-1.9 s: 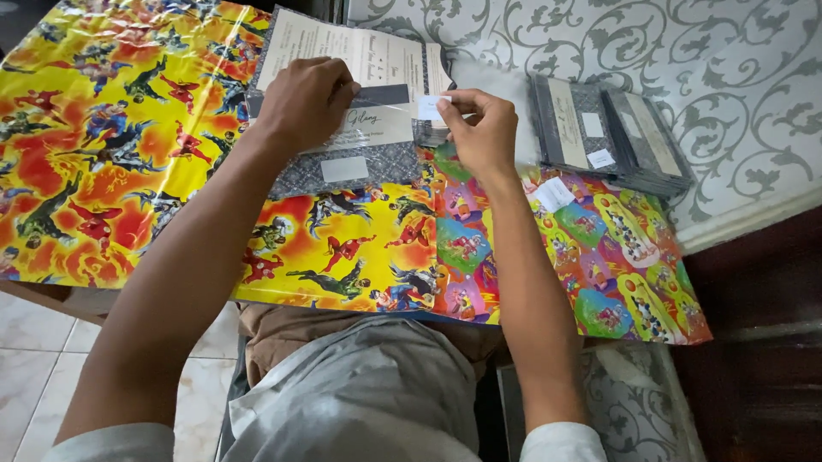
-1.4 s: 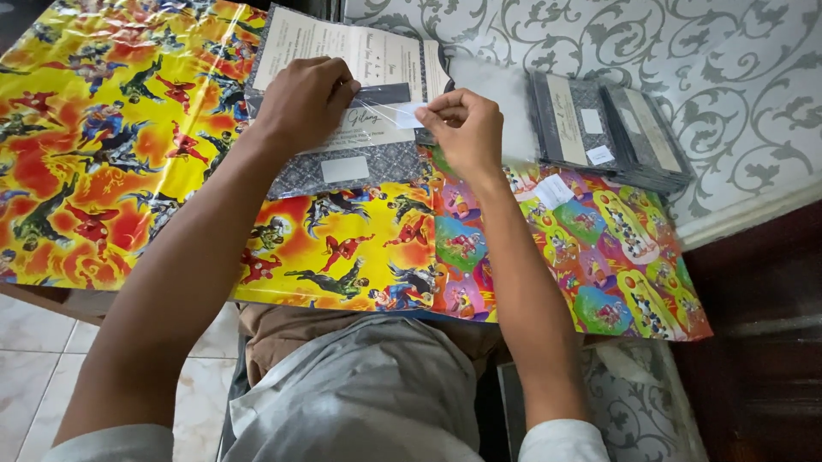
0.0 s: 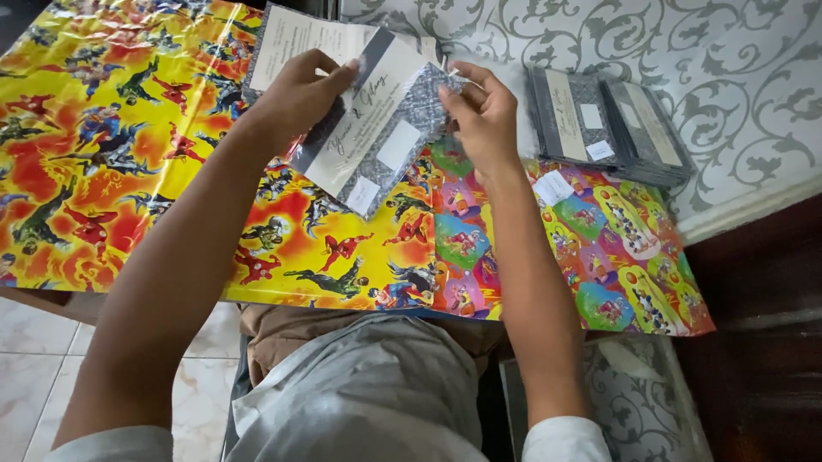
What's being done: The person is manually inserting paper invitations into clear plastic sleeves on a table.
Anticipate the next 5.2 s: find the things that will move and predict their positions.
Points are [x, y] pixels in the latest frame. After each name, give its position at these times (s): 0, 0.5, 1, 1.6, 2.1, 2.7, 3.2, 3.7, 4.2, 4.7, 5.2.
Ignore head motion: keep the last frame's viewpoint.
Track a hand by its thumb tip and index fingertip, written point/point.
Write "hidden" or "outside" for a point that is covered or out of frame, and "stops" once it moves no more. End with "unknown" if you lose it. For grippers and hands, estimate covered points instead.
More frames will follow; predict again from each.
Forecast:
grey and cream invitation in clear sleeve: [369, 122] [365, 147] [377, 167] [374, 165] [378, 167] [375, 172] [375, 173] [368, 175] [368, 173] [373, 183] [373, 187]
small white paper label: [363, 195] [373, 224] [396, 241] [396, 237] [403, 237] [398, 243] [399, 243] [391, 244] [389, 243] [393, 253] [391, 257]
left hand: [357, 63]/[345, 83] [353, 80]/[351, 50] [362, 59]/[367, 80] [359, 60]/[361, 73] [350, 75]/[353, 77] [339, 73]/[350, 86] [330, 66]/[346, 86] [356, 81]/[331, 77] [354, 76]/[332, 73] [366, 85]/[346, 79] [369, 87]/[347, 82]
right hand: [442, 89]/[450, 65] [437, 83]/[434, 83] [446, 84]/[440, 88] [429, 98]/[425, 92] [439, 99]/[428, 96] [436, 118]/[424, 106] [436, 118]/[426, 113] [441, 106]/[421, 112] [426, 122]/[429, 95] [413, 111]/[411, 102] [402, 118]/[400, 110]

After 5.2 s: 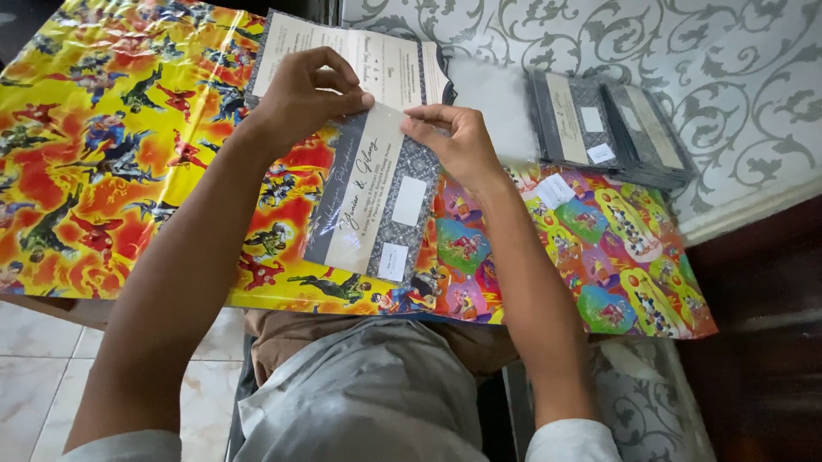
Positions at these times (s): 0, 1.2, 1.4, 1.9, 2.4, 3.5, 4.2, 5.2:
grey and cream invitation in clear sleeve: [375, 193] [376, 197] [375, 196] [372, 187] [374, 178] [373, 169] [371, 110] [578, 110]
small white paper label: [393, 262] [391, 266] [391, 268] [390, 256] [395, 245] [398, 238] [420, 164] [607, 134]
left hand: [370, 93]/[348, 89] [380, 105]/[366, 99] [380, 105]/[368, 101] [369, 92]/[357, 90] [363, 87]/[351, 83] [356, 82]/[345, 67] [311, 40]/[296, 32] [310, 37]/[297, 19]
right hand: [403, 124]/[401, 115] [403, 125]/[403, 122] [404, 120]/[402, 123] [410, 120]/[410, 124] [431, 116]/[432, 122] [426, 111]/[426, 99] [410, 129]/[423, 103] [599, 140]/[611, 129]

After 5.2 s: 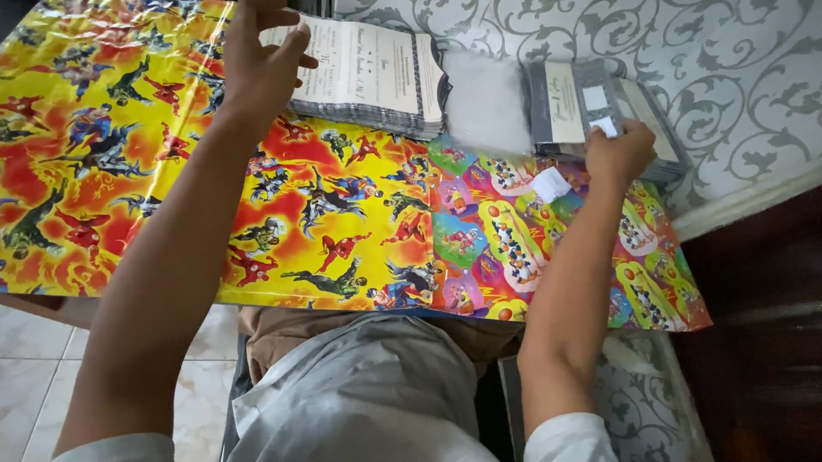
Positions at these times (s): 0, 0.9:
left hand: [303, 26]/[289, 7] [340, 114]/[338, 80]
right hand: [596, 133]/[608, 122] [543, 125]/[565, 125]

